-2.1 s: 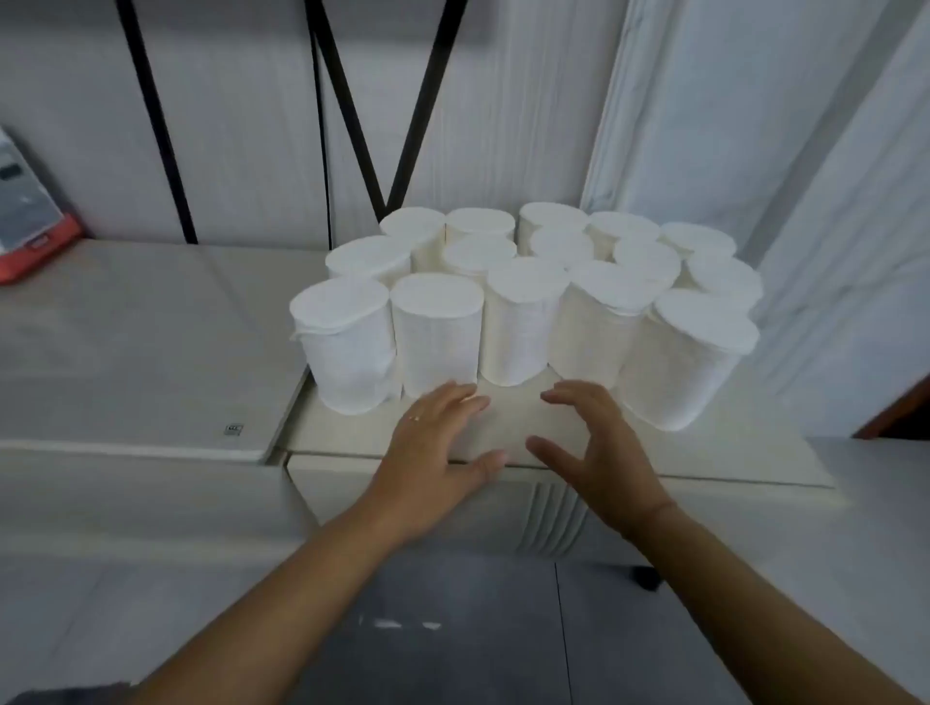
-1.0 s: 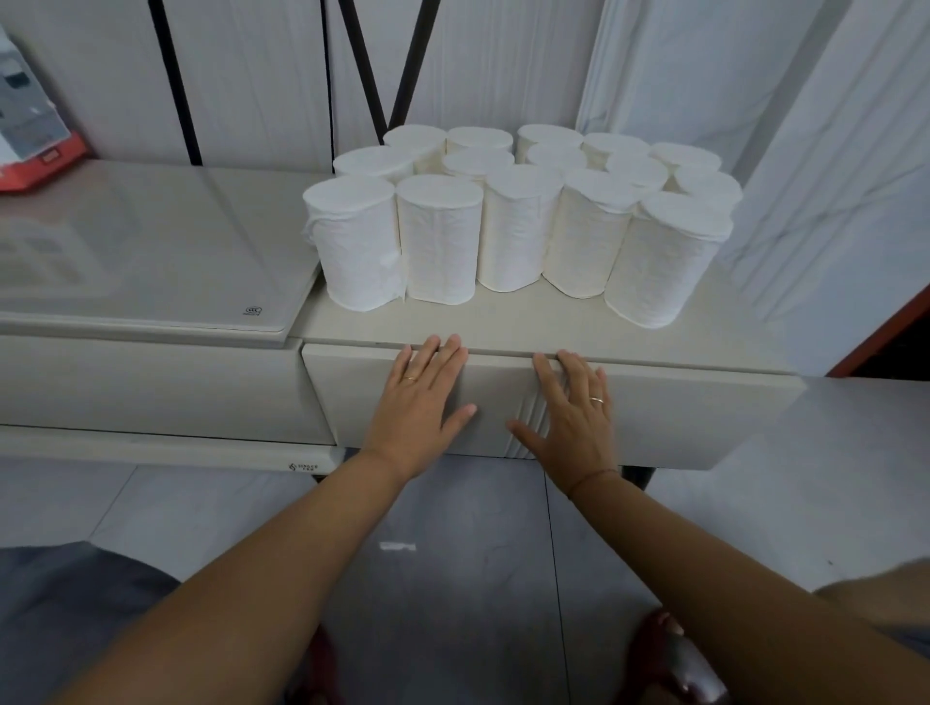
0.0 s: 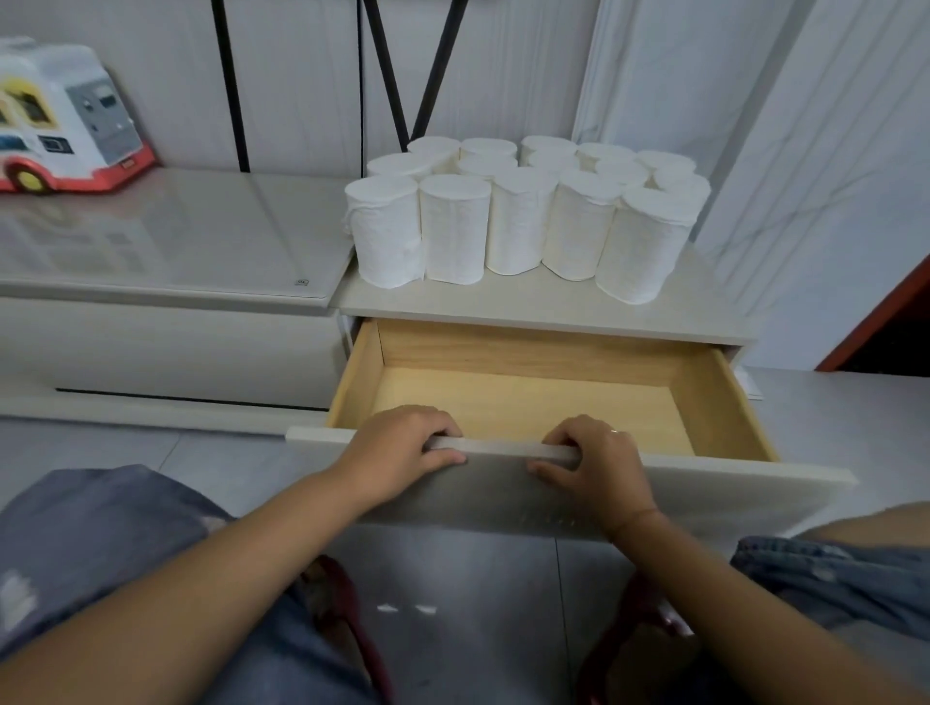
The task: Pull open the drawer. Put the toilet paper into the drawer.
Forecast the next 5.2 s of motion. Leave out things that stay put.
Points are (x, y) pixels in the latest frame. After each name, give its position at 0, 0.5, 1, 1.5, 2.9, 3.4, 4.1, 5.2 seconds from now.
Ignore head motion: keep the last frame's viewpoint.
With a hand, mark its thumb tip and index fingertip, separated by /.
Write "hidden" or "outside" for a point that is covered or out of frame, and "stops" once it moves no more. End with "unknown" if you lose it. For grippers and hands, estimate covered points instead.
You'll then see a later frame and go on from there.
wooden drawer with gray front: (545, 422) (542, 449) (534, 459) stops
white toilet paper roll: (455, 230) (455, 230) (455, 230) (455, 230) (417, 352) (405, 370) (395, 351) (395, 351)
white toilet paper roll with torn edge: (387, 231) (387, 231) (387, 231) (387, 231) (387, 231) (387, 231) (387, 231) (479, 397)
left hand: (468, 452)/(461, 444) (467, 507)/(457, 493) (438, 405)/(435, 389) (408, 361)/(382, 326) (368, 345)/(370, 319) (380, 353)/(381, 326) (388, 353)/(383, 328) (384, 348)/(389, 330)
right hand: (528, 458)/(544, 448) (531, 507)/(551, 491) (501, 458)/(505, 426) (443, 242)/(480, 193) (417, 365)/(435, 320) (415, 366)/(444, 358) (386, 255)/(435, 215) (460, 428)/(488, 356)

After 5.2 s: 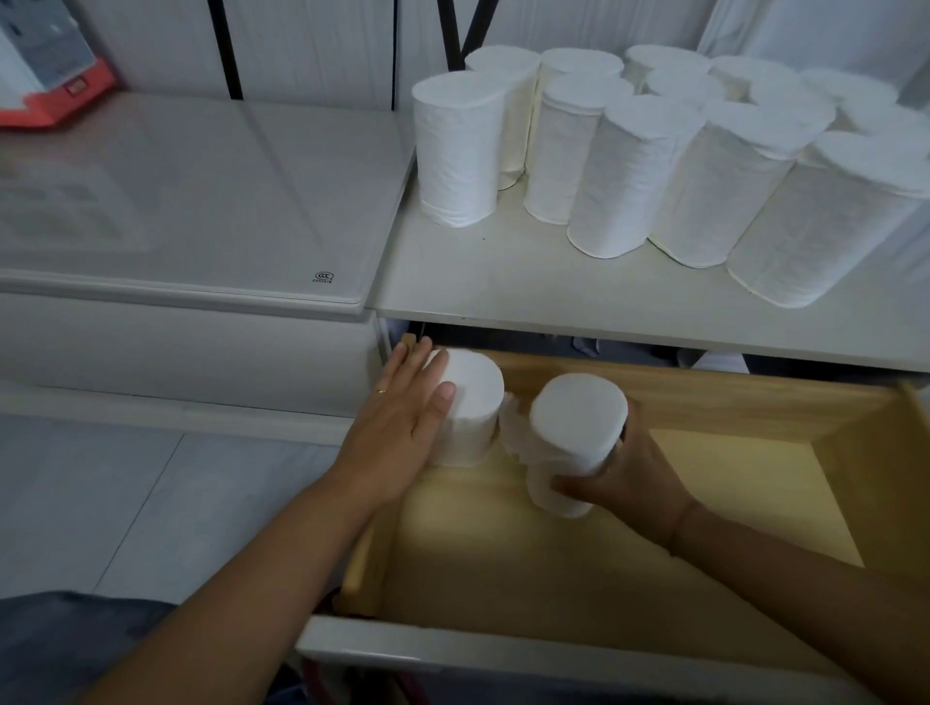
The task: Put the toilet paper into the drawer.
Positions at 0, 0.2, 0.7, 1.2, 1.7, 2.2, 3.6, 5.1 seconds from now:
white toilet paper roll with torn edge: (573, 442) (566, 459) (482, 488) (460, 485) stops
white toilet paper roll: (631, 176) (631, 176) (631, 176) (631, 176) (631, 176) (592, 215) (546, 574) (431, 560)
left hand: (446, 382)/(445, 343) (449, 383)/(446, 342) (444, 374)/(445, 339) (462, 393)/(443, 339) (463, 393)/(444, 334) (466, 392)/(446, 334) (464, 392)/(445, 337) (510, 434)/(489, 352)
right hand: (547, 486)/(587, 385) (565, 490)/(565, 407) (496, 449)/(499, 478) (520, 364)/(541, 391) (605, 144)/(679, 83) (559, 198)/(598, 117) (563, 548)/(544, 537) (729, 190)/(800, 144)

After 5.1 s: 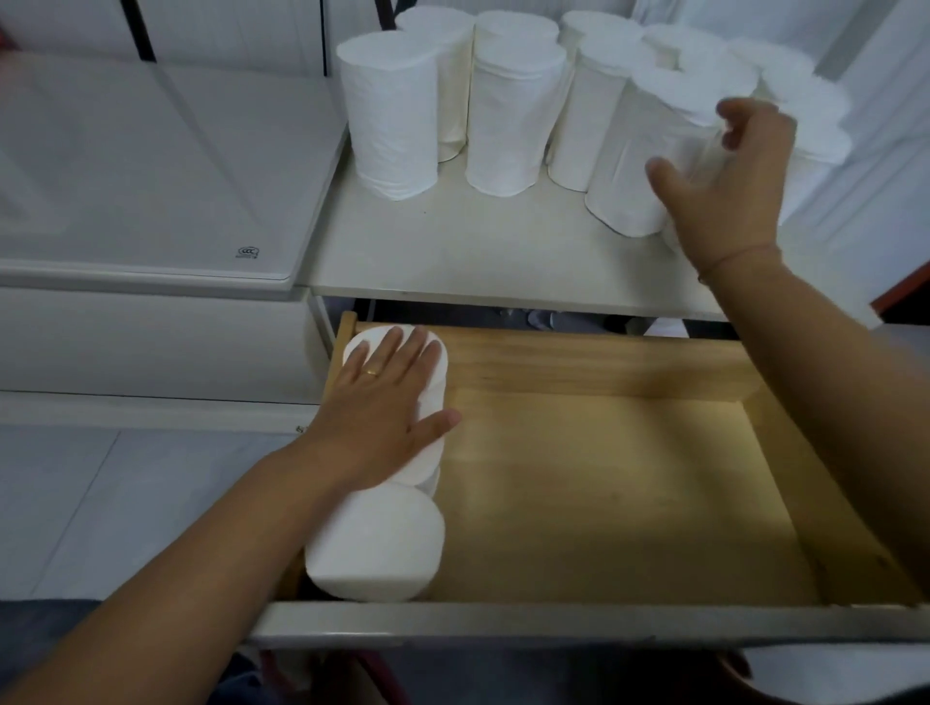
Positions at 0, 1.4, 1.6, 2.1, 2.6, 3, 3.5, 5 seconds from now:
white toilet paper roll: (654, 151) (535, 401) (536, 401) (490, 391) (497, 376) stops
white toilet paper roll: (792, 172) (792, 172) (792, 172) (792, 172) (792, 172) (792, 172) (699, 239) (494, 464)
left hand: (451, 408)/(431, 327) (467, 401)/(441, 326) (467, 401)/(440, 326) (471, 396)/(444, 323) (478, 383)/(456, 318) (512, 407)/(493, 335) (508, 407)/(494, 336) (494, 390)/(468, 327)
right hand: (655, 156)/(720, 110) (529, 426)/(530, 338) (558, 380)/(576, 366) (498, 364)/(503, 373) (582, 308)/(591, 317) (759, 165)/(836, 151) (680, 256)/(717, 186) (499, 431)/(493, 438)

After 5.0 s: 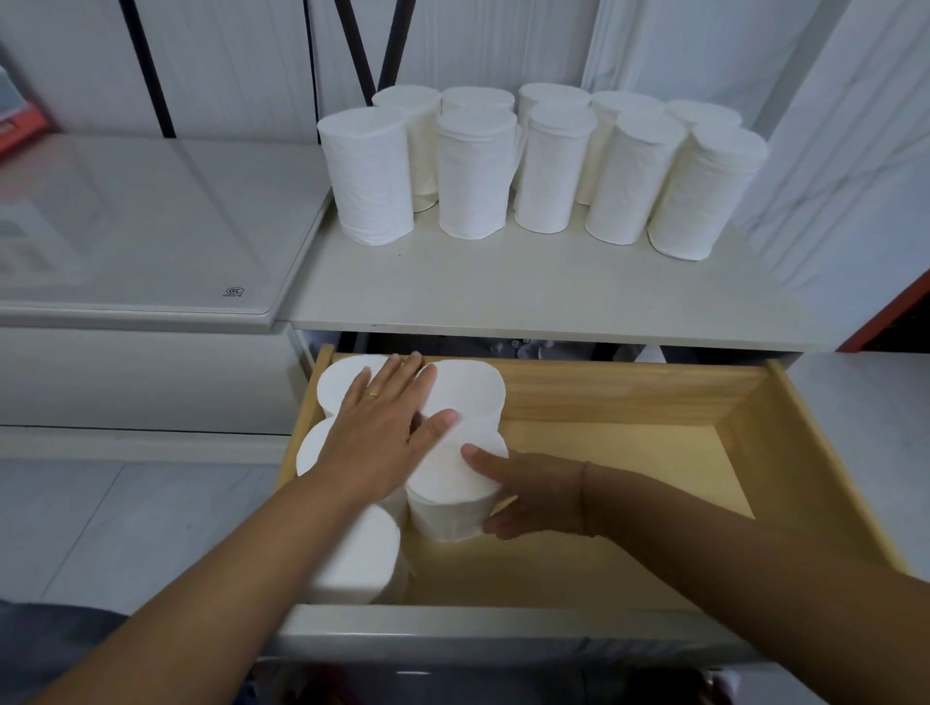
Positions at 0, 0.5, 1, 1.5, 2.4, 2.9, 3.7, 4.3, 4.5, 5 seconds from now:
white toilet paper roll: (368, 174) (368, 174) (370, 167) (382, 180) (388, 230) (618, 393) (542, 543) (455, 555) stops
left hand: (450, 409)/(433, 355) (387, 348)/(360, 295) (391, 354)/(352, 295) (393, 355)/(354, 295) (394, 356)/(358, 300) (456, 420)/(445, 350) (460, 422)/(448, 355) (454, 386)/(437, 326) (443, 351)/(425, 294) (442, 350)/(419, 293)
right hand: (458, 449)/(461, 460) (390, 247)/(441, 201) (327, 189)/(413, 158) (348, 210)/(420, 168) (367, 250)/(393, 194) (635, 447)/(596, 370) (557, 535)/(536, 513) (510, 411)/(515, 434) (508, 237)/(529, 227) (441, 188)/(516, 153)

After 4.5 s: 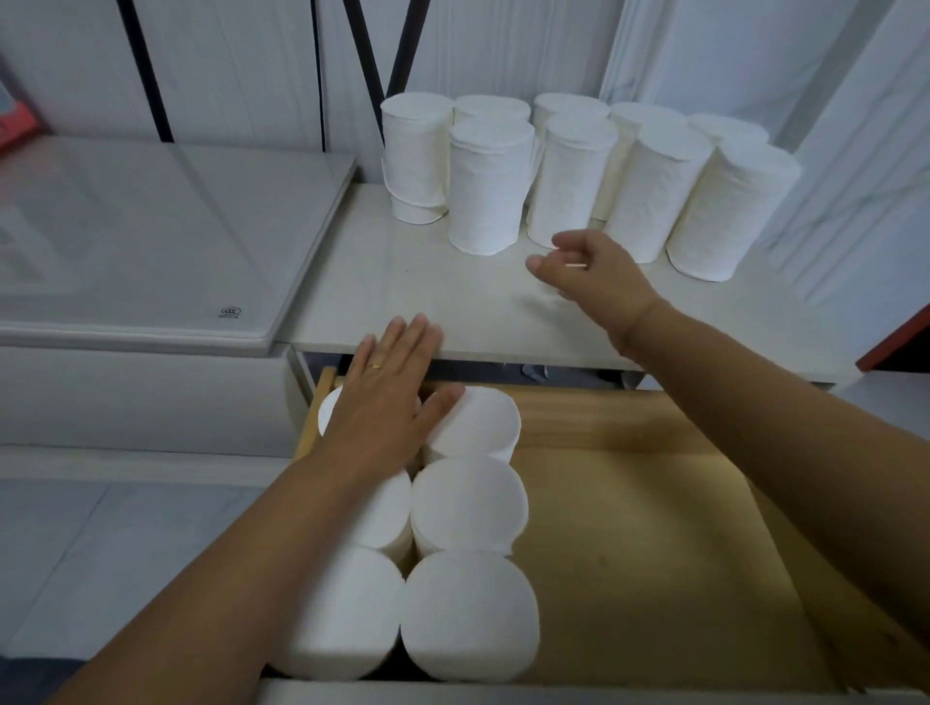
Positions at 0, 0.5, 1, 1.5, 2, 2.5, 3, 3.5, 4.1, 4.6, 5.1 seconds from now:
white toilet paper roll: (488, 186) (488, 183) (535, 254) (638, 448) (622, 481) (581, 461) (568, 450) (585, 438) stops
white toilet paper roll: (731, 211) (731, 211) (731, 211) (731, 211) (731, 211) (731, 211) (731, 211) (731, 211) (726, 218) (748, 414) (672, 502)
left hand: (456, 380)/(436, 316) (454, 379)/(430, 316) (452, 381)/(429, 319) (482, 412)/(452, 341) (483, 417)/(455, 349) (512, 453)/(499, 381) (527, 441)/(510, 366) (580, 417)/(561, 347) (577, 419)/(562, 347) stops
right hand: (527, 258)/(548, 246) (453, 202)/(531, 166) (499, 288)/(561, 229) (605, 498)/(647, 396) (604, 528)/(631, 441) (586, 442)/(591, 452) (585, 420)/(585, 459) (718, 245)/(776, 238) (704, 201)/(763, 202) (779, 455)/(726, 367) (722, 497)/(667, 465)

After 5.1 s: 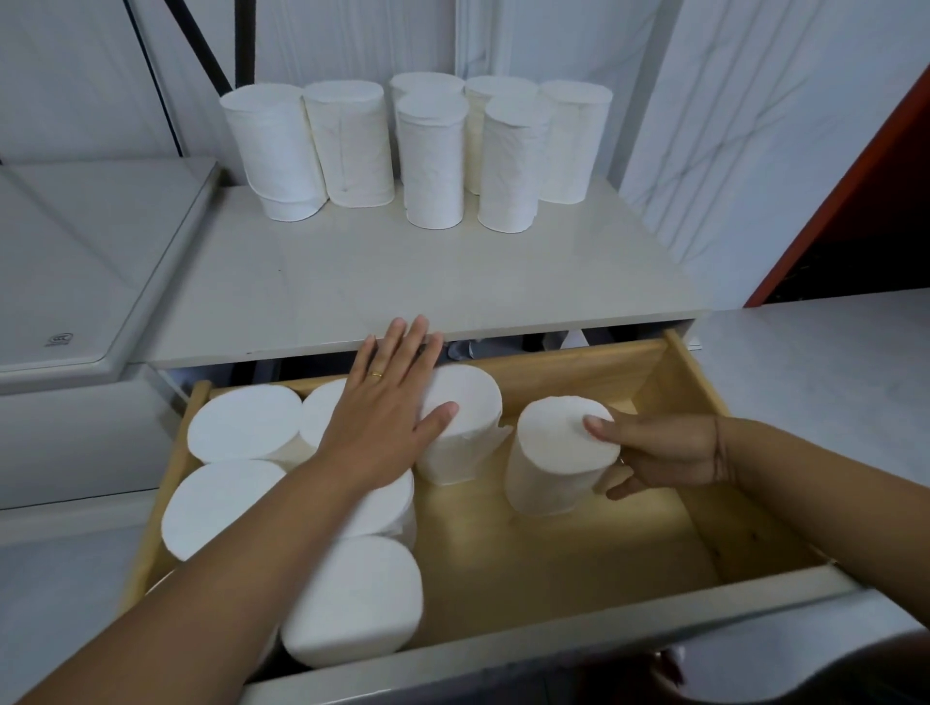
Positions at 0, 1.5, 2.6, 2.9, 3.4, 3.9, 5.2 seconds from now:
white toilet paper roll: (559, 454) (468, 490) stops
white toilet paper roll: (513, 164) (509, 163) (512, 196) (588, 299) (576, 424) (587, 501) (483, 573)
left hand: (451, 393)/(433, 322) (445, 350)/(430, 308) (445, 351)/(434, 306) (453, 358)/(434, 296) (486, 436)/(472, 363) (484, 439)/(472, 367) (479, 428)/(468, 356)
right hand: (582, 440)/(554, 420) (477, 186)/(548, 159) (496, 178)/(554, 132) (609, 305)/(592, 230) (590, 450)/(573, 376) (590, 464)/(563, 454) (494, 509)/(507, 518)

